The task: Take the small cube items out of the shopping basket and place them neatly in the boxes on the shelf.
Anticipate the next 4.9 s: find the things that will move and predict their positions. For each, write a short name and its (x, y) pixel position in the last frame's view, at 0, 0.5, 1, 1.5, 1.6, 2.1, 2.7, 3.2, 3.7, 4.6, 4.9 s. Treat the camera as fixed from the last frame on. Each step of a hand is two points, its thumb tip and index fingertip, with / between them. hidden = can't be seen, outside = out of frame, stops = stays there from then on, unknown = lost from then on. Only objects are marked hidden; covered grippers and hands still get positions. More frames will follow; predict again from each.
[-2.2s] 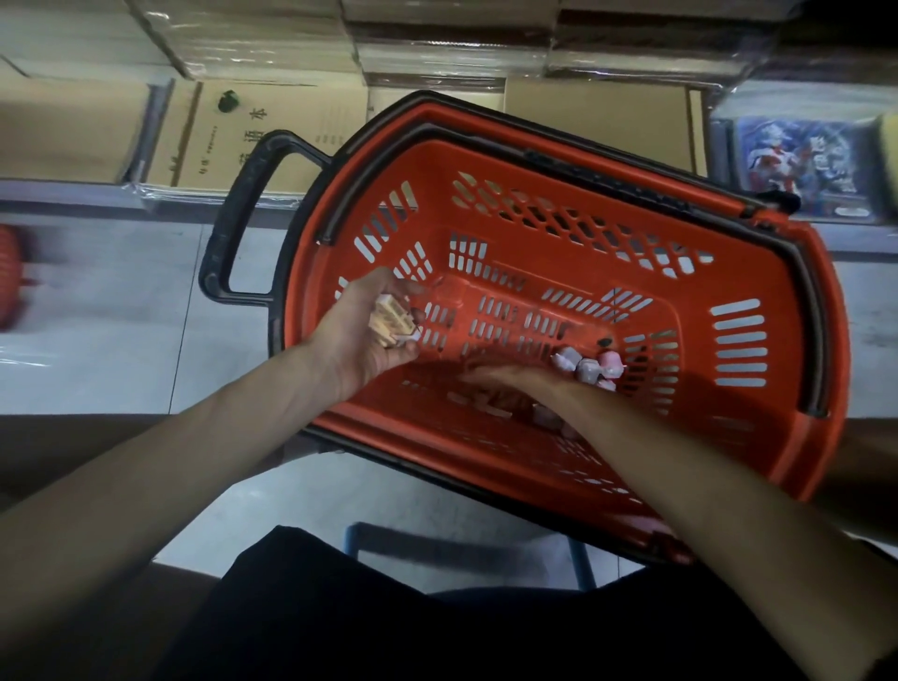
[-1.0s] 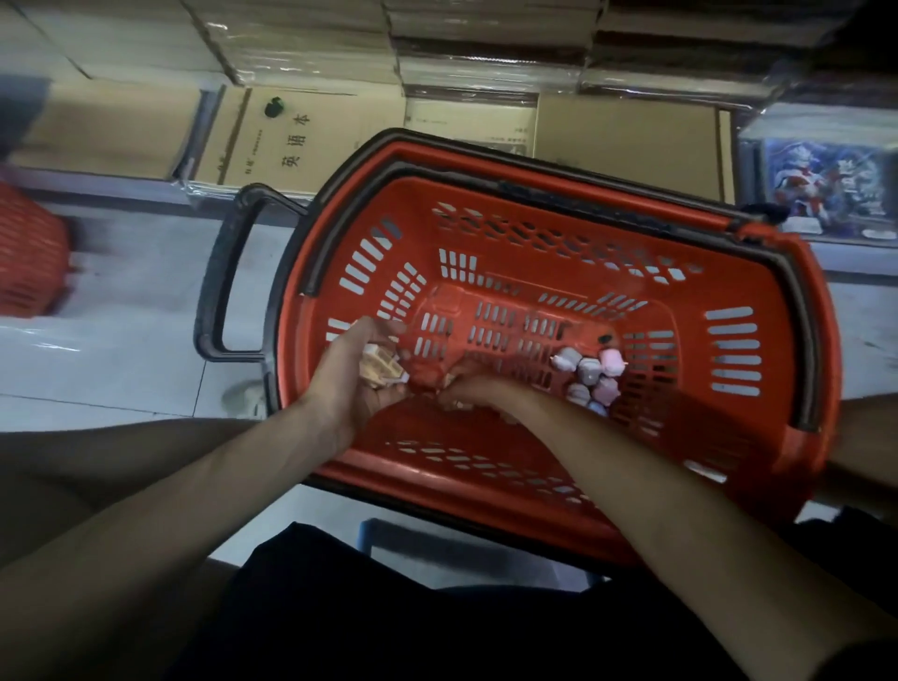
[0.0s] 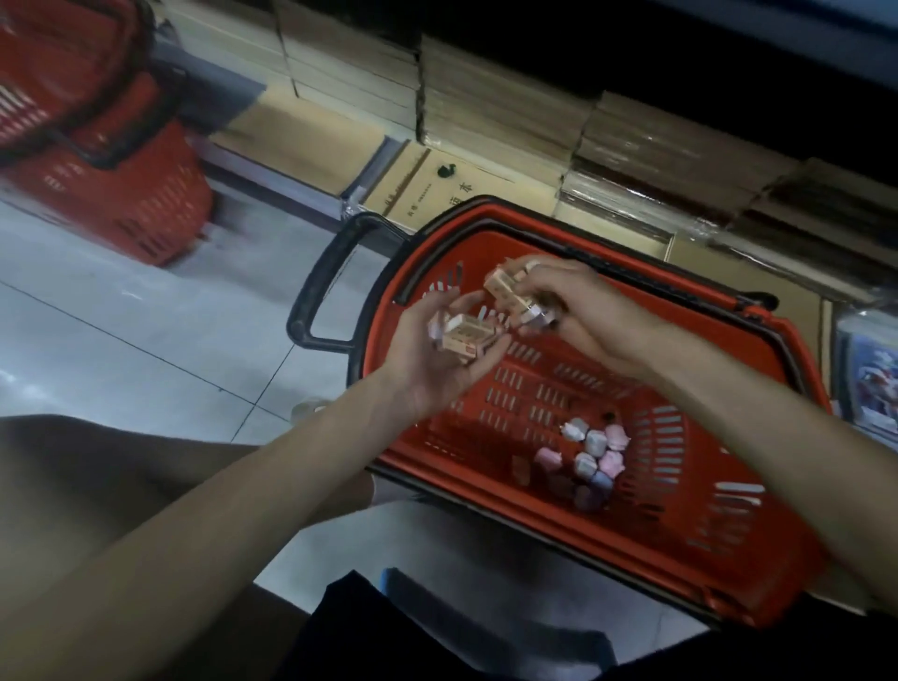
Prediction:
bunch of yellow-sleeved erasers: (466, 336) (443, 315) (461, 326) (473, 329) (464, 329) (449, 349) (451, 352) (590, 278) (771, 179) outside outside
small bunch of yellow-sleeved erasers: (516, 298) (445, 320) (475, 339) (503, 358) (497, 356) (497, 371) (504, 369) (726, 310) outside outside outside
yellow-sleeved eraser: hidden hidden hidden hidden hidden hidden (516, 435) (679, 312) outside outside outside
left hand: (466, 295)/(491, 301) (452, 277)/(493, 297) (459, 291)/(503, 302) (463, 292)/(503, 307) (455, 292)/(492, 299) (441, 312)/(473, 318) (440, 321)/(471, 325) (580, 238)/(624, 246) (768, 118)/(834, 125) outside outside
right hand: (511, 285)/(492, 280) (447, 345)/(437, 296) (473, 357)/(450, 267) (485, 381)/(474, 282) (496, 353)/(496, 278) (530, 420)/(513, 398) (521, 440)/(508, 419) (641, 329)/(672, 308) outside outside outside

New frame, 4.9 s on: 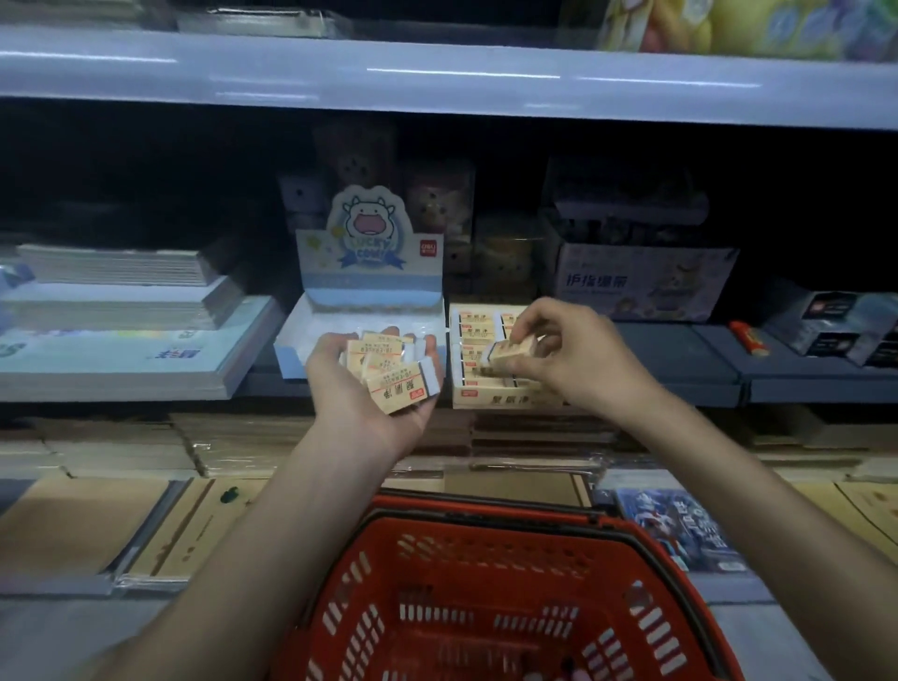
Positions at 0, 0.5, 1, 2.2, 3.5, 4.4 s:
bunch of yellow-sleeved erasers: (387, 369) (394, 397) (390, 394) (386, 390) (396, 397) (403, 391)
small bunch of yellow-sleeved erasers: (401, 385) (406, 411) (401, 409) hidden hidden hidden
yellow-sleeved eraser: (511, 352) (482, 340) (479, 347) stops
yellow-sleeved eraser: hidden hidden hidden (521, 304) (525, 350) hidden
yellow-sleeved eraser: hidden hidden hidden (394, 406) (402, 413) (413, 398)
left hand: (368, 330)/(407, 327) (383, 364)/(411, 358) (373, 355)/(406, 352) (372, 358)/(401, 350) (383, 368)/(412, 357) (394, 353)/(434, 361)
right hand: (498, 363)/(517, 343) (483, 351)/(471, 339) (453, 338)/(451, 343) (527, 291)/(516, 284) (527, 359)/(507, 336) (407, 411)/(388, 369)

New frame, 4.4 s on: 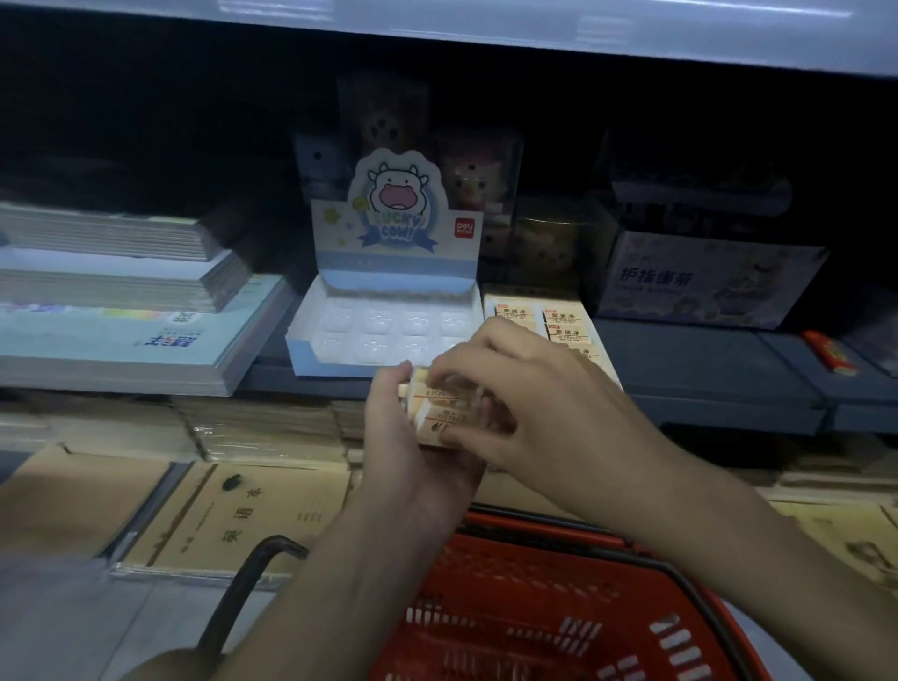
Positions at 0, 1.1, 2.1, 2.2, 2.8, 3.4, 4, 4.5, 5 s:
bunch of yellow-sleeved erasers: (435, 407) (412, 405) (448, 412) (443, 412) (440, 403) (442, 408) (448, 413) (458, 404) (469, 413)
yellow-sleeved eraser: (446, 414) (525, 370) hidden hidden (526, 371) (526, 371) (526, 371) (526, 371) hidden
yellow-sleeved eraser: hidden hidden (463, 393) (475, 377) (582, 358) (587, 371) (579, 375) hidden hidden
yellow-sleeved eraser: hidden hidden hidden hidden (440, 389) (444, 397) (450, 400) (462, 393) (478, 376)
left hand: (425, 358)/(478, 374) (402, 368)/(435, 360) (444, 347)/(499, 368) (439, 354)/(483, 370) (442, 359)/(475, 365) (446, 360)/(480, 370) (449, 366)/(485, 378) (440, 337)/(490, 365) (469, 333)/(513, 360)
right hand: (442, 435)/(421, 382) (527, 372)/(534, 346) (453, 403)/(436, 373) (456, 385)/(464, 370) (578, 377)/(575, 328) (587, 391)/(579, 348) (585, 389)/(586, 364) (553, 357)/(558, 358) (473, 383)/(479, 374)

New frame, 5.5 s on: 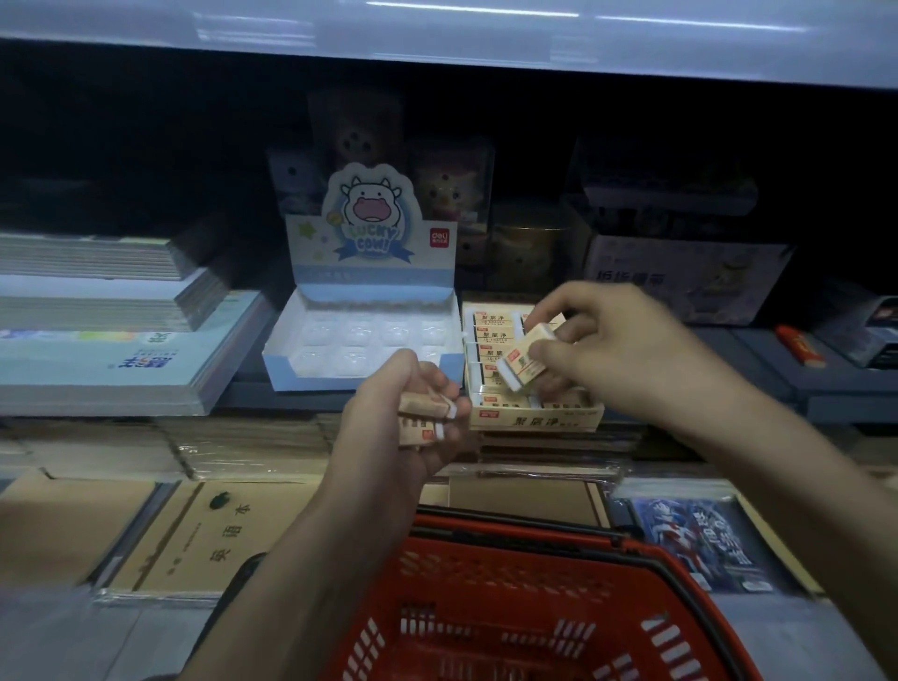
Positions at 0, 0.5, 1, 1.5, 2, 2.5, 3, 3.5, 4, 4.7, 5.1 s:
bunch of yellow-sleeved erasers: (424, 420) (442, 444) (432, 405) (443, 420) (447, 425) (431, 416) hidden hidden hidden hidden hidden
yellow-sleeved eraser: (529, 355) (498, 396) (509, 397) stops
yellow-sleeved eraser: (427, 407) (446, 433) (438, 389) (460, 389) (474, 406) (548, 350) (598, 373) (576, 392) (570, 406) (570, 397) (568, 396)
left hand: (443, 391)/(447, 394) (457, 418)/(469, 408) (451, 342)/(460, 362) (450, 327)/(482, 346) (443, 335)/(485, 376) (426, 340)/(466, 365) (486, 386)/(493, 395) (486, 395)/(493, 405) (485, 401)/(489, 409) (491, 398)/(493, 395) (490, 407)/(494, 395)
right hand: (531, 348)/(524, 332) (495, 388)/(515, 388) (519, 368)/(516, 382) (454, 390)/(450, 364) (439, 426)/(442, 405) (532, 339)/(520, 305) (600, 361)/(602, 344) (565, 380)/(581, 370) (580, 406)/(595, 417) (594, 433)/(588, 402) (592, 419)/(586, 401)

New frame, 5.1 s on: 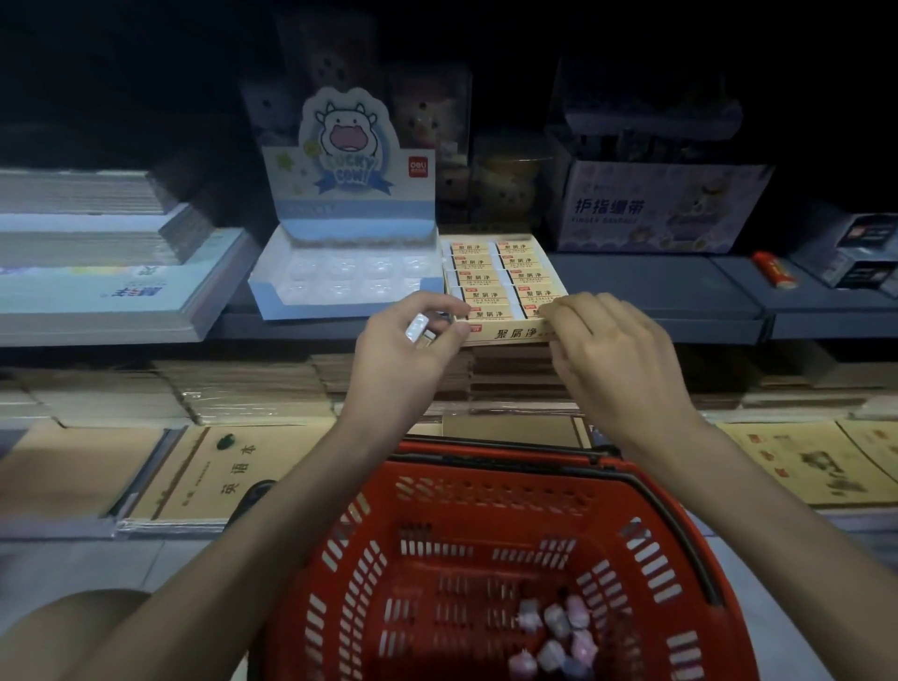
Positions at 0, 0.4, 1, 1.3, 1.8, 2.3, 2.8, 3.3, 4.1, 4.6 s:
yellow-sleeved eraser: hidden hidden (446, 336) (500, 300) (484, 242) (467, 244) (468, 242) (480, 240) stops
left hand: (466, 323)/(470, 312) (448, 308)/(457, 302) (395, 262)/(439, 256) (401, 248)/(432, 231) (484, 301)/(496, 309) (483, 307)/(490, 313) (482, 306)/(487, 316) (478, 310)/(488, 310) (478, 309)/(482, 305) (395, 233)/(453, 214)
right hand: (565, 337)/(560, 320) (567, 343)/(557, 326) (434, 334)/(454, 322) (489, 304)/(487, 297) (482, 232)/(497, 224) (471, 249)/(484, 231) (498, 251)/(488, 236) (503, 253)/(483, 243) (514, 294)/(489, 279) (450, 305)/(448, 309)

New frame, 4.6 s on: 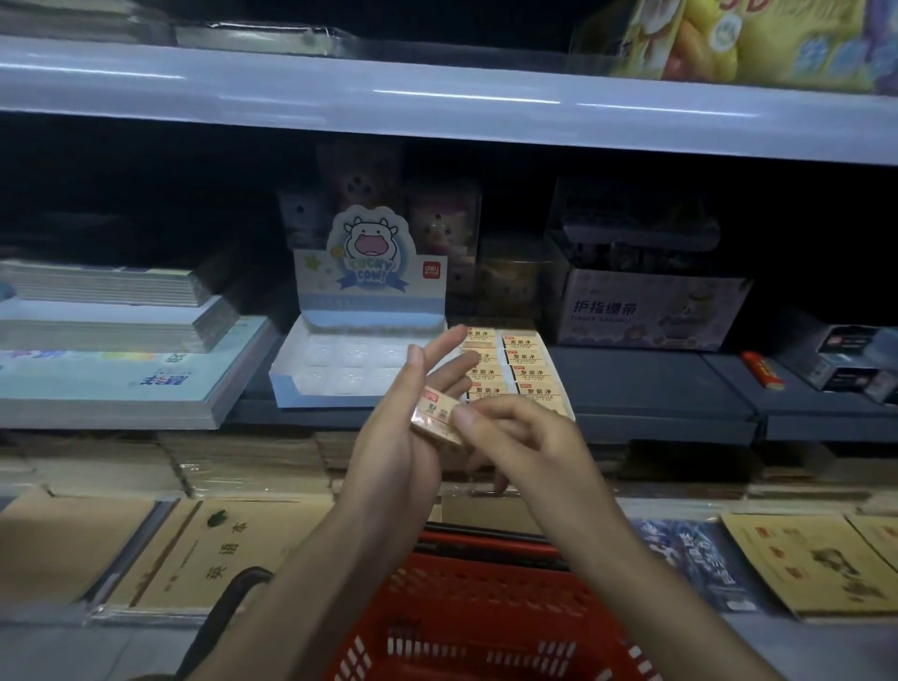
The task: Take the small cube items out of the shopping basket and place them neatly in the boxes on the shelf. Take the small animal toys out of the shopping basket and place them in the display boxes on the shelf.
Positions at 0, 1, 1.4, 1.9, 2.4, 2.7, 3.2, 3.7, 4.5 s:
yellow eraser display box: (512, 372) (512, 372) (512, 372) (509, 381) (526, 377) (530, 376) (534, 376) stops
yellow-sleeved eraser: (439, 416) (533, 342) (519, 337) (542, 338) (542, 338) (542, 338) (542, 338) (542, 338) hidden
left hand: (414, 348)/(465, 330) (476, 426)/(487, 398) (473, 429)/(485, 398) (472, 426)/(481, 395) (485, 413)/(490, 382) (495, 413)/(495, 382) (504, 453)/(490, 376) (471, 587)/(462, 503) outside
right hand: (461, 414)/(458, 414) (536, 350)/(552, 329) (524, 340)/(540, 339) (546, 358)/(541, 353) (586, 391)/(567, 397) (571, 390)/(577, 386) (583, 420)/(594, 388) (542, 627)/(554, 527) outside

